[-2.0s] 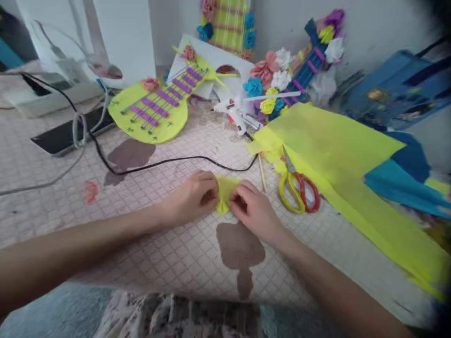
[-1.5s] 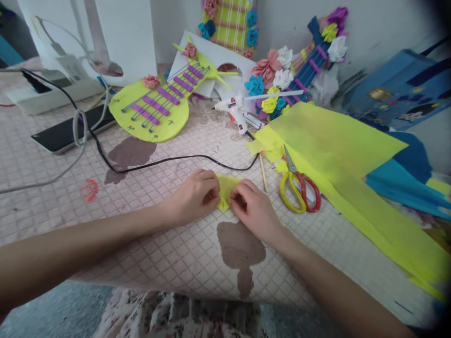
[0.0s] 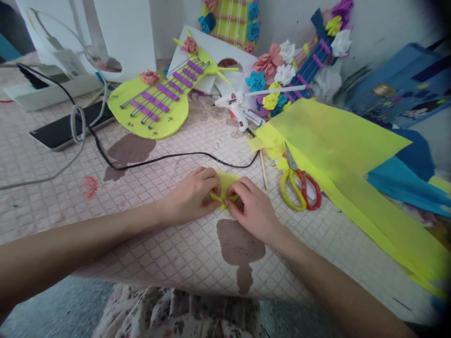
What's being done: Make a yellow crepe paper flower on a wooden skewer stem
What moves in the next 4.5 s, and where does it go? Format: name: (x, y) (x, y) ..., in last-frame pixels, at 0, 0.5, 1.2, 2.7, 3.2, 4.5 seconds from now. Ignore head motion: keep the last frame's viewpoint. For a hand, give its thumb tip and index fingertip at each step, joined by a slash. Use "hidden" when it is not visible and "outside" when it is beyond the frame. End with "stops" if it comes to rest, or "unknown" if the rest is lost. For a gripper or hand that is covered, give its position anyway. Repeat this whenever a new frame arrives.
left hand: (216, 200)/(218, 198) (216, 202)/(224, 192) (216, 200)/(215, 202) (217, 194)/(216, 197) (217, 194)/(217, 195) (223, 223)/(219, 199)
right hand: (230, 200)/(229, 199) (228, 210)/(229, 196) (232, 203)/(234, 206) (231, 199)/(233, 201) (231, 198)/(233, 199) (225, 201)/(228, 200)

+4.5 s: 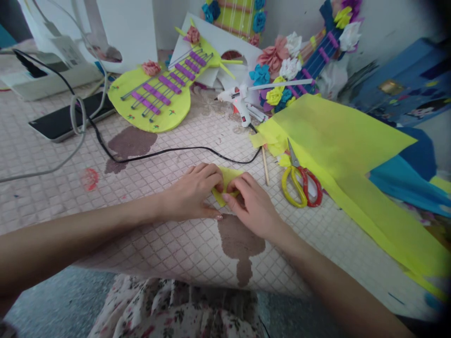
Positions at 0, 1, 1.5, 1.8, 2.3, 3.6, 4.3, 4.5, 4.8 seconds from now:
small yellow crepe paper piece: (225, 184) (229, 185) (227, 186) (228, 186) (237, 182) (234, 187) (228, 183) (226, 189) (224, 190)
left hand: (224, 217)/(220, 193) (225, 193)/(225, 186) (228, 204)/(225, 185) (226, 206)/(226, 176) (231, 199)/(224, 153) (218, 189)/(217, 174) (218, 192)/(225, 190) (215, 191)/(213, 198) (212, 194)/(213, 197)
right hand: (227, 196)/(230, 195) (239, 192)/(237, 189) (242, 193)/(242, 190) (241, 179)/(244, 169) (244, 169)/(248, 171) (244, 177)/(246, 172) (239, 191)/(239, 186) (242, 199)/(236, 198) (240, 200)/(235, 201)

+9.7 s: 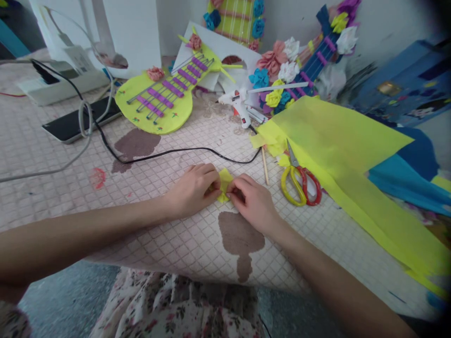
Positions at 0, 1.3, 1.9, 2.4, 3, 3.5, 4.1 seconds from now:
left hand: (216, 189)/(216, 191) (220, 194)/(218, 191) (219, 194)/(217, 191) (222, 211)/(217, 191) (221, 186)/(221, 189) (219, 196)/(221, 192) (217, 182)/(214, 176)
right hand: (232, 194)/(231, 196) (229, 197)/(229, 196) (227, 206)/(229, 197) (225, 200)/(228, 196) (222, 200)/(229, 194) (236, 192)/(235, 188) (244, 176)/(244, 183)

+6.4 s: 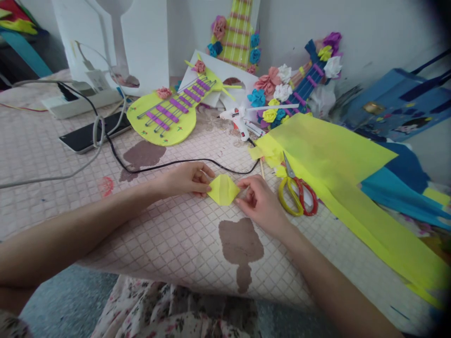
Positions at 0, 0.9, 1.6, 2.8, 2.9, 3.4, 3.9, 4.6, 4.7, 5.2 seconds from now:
small yellow crepe paper piece: (223, 190) (223, 192) (222, 190) (222, 190) (221, 191) (221, 191) (222, 190) (222, 193) (221, 193) (235, 182)
left hand: (212, 190)/(214, 179) (214, 204)/(213, 201) (213, 198)/(211, 200) (212, 197)/(208, 200) (211, 196)/(209, 200) (209, 195)/(215, 195) (216, 197)/(215, 197) (215, 185)/(214, 184) (214, 184)/(213, 184) (228, 187)/(221, 184)
right hand: (241, 200)/(239, 188) (233, 203)/(231, 205) (233, 201)/(233, 203) (231, 198)/(233, 201) (231, 198)/(233, 201) (233, 200)/(229, 199) (229, 198)/(229, 198) (236, 192)/(235, 188) (237, 191)/(236, 184) (233, 189)/(232, 187)

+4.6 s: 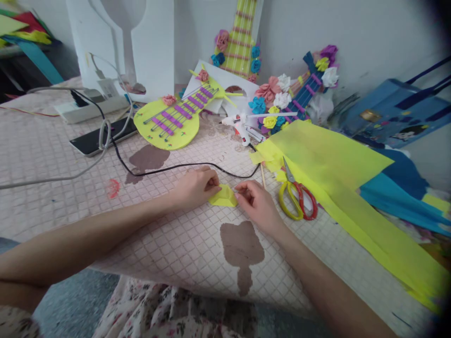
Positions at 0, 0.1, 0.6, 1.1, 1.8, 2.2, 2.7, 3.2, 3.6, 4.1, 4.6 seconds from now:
small yellow crepe paper piece: (223, 196) (223, 196) (236, 185) (229, 195) (225, 197) stops
left hand: (217, 188)/(216, 188) (216, 187)/(215, 187) (230, 190)/(223, 188) (226, 189)/(222, 183) (217, 200)/(221, 196) (218, 200)/(218, 201) (216, 202)/(216, 205) (217, 200)/(215, 205) (218, 199)/(214, 203) (219, 199)/(214, 203) (219, 199)/(218, 198)
right hand: (238, 196)/(237, 191) (238, 194)/(237, 188) (234, 192)/(234, 190) (239, 192)/(242, 184) (238, 199)/(232, 202) (236, 207)/(234, 207) (236, 208)/(234, 210) (237, 205)/(236, 208) (236, 205)/(236, 208) (236, 204)/(236, 207) (237, 205)/(233, 204)

